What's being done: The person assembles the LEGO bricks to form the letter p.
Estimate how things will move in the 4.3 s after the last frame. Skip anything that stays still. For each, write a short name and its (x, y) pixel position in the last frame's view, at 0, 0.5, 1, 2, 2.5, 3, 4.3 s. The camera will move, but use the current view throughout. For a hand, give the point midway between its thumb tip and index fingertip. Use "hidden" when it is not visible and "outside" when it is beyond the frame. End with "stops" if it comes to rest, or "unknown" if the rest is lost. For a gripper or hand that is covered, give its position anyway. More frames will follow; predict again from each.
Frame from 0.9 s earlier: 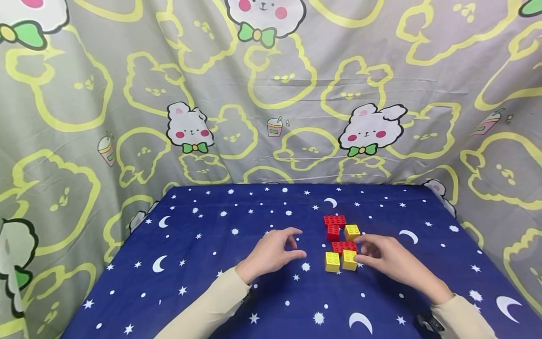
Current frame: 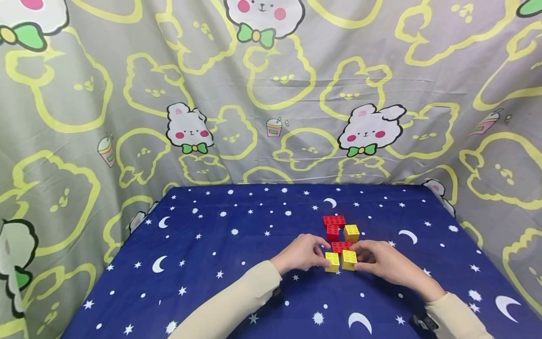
yellow square brick: (332, 262) (329, 263) (318, 262) (306, 262) (306, 263) stops
yellow square brick: (349, 260) (349, 260) (342, 257) (322, 249) (313, 247) (311, 248) (306, 253)
left hand: (332, 260) (330, 264) (319, 263) (308, 262) (305, 264) stops
right hand: (352, 262) (351, 261) (345, 258) (324, 249) (316, 247) (312, 248) (307, 254)

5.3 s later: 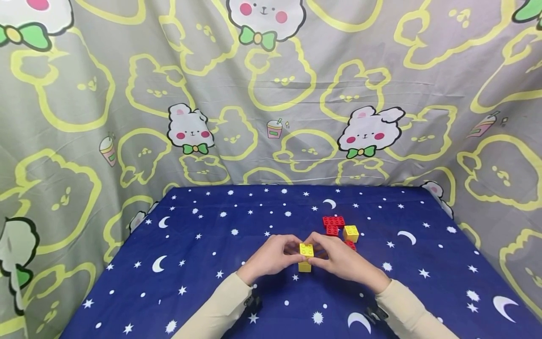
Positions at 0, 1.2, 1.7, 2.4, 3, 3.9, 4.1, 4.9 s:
right hand: (306, 258) (306, 259) (306, 258) (306, 259) (306, 258) (336, 232) (341, 232) (354, 248)

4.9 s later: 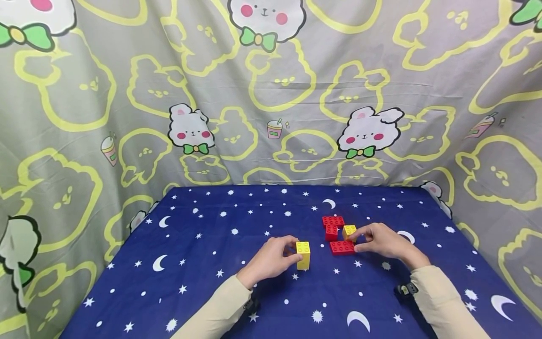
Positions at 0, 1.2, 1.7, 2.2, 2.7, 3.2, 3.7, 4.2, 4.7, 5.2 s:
flat red rectangular brick: (342, 248) (339, 249) (337, 252) (335, 254) (333, 248) (330, 233) (321, 232) (309, 240) (305, 242) (307, 244)
right hand: (353, 247) (349, 251) (345, 255) (342, 258) (340, 248) (338, 235) (328, 235) (318, 243) (314, 244) (314, 246)

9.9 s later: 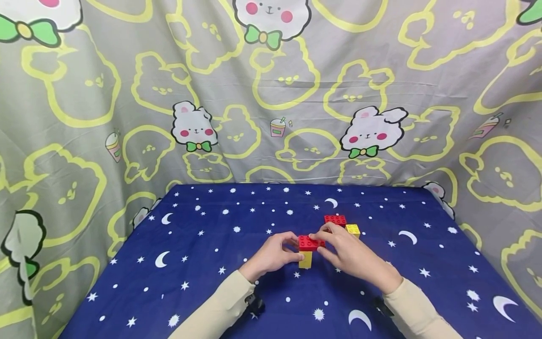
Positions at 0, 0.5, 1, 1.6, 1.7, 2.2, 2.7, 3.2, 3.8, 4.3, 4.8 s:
right hand: (314, 247) (305, 244) (305, 244) (318, 234) (322, 229) (340, 220) (346, 218) (353, 222) (355, 229) stops

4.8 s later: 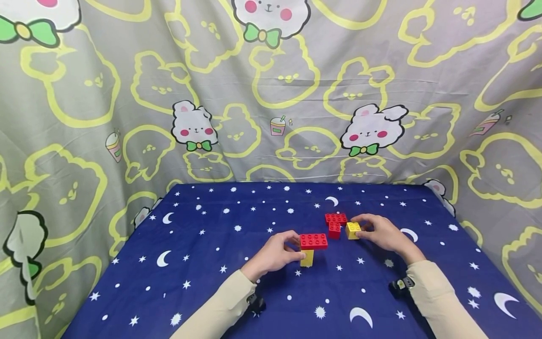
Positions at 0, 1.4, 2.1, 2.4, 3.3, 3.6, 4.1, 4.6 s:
yellow square brick: (353, 231) (331, 219) (318, 222) (315, 224) (312, 231) stops
right hand: (355, 229) (334, 218) (320, 223) (317, 224) (312, 231) (311, 234) (310, 237) (311, 239)

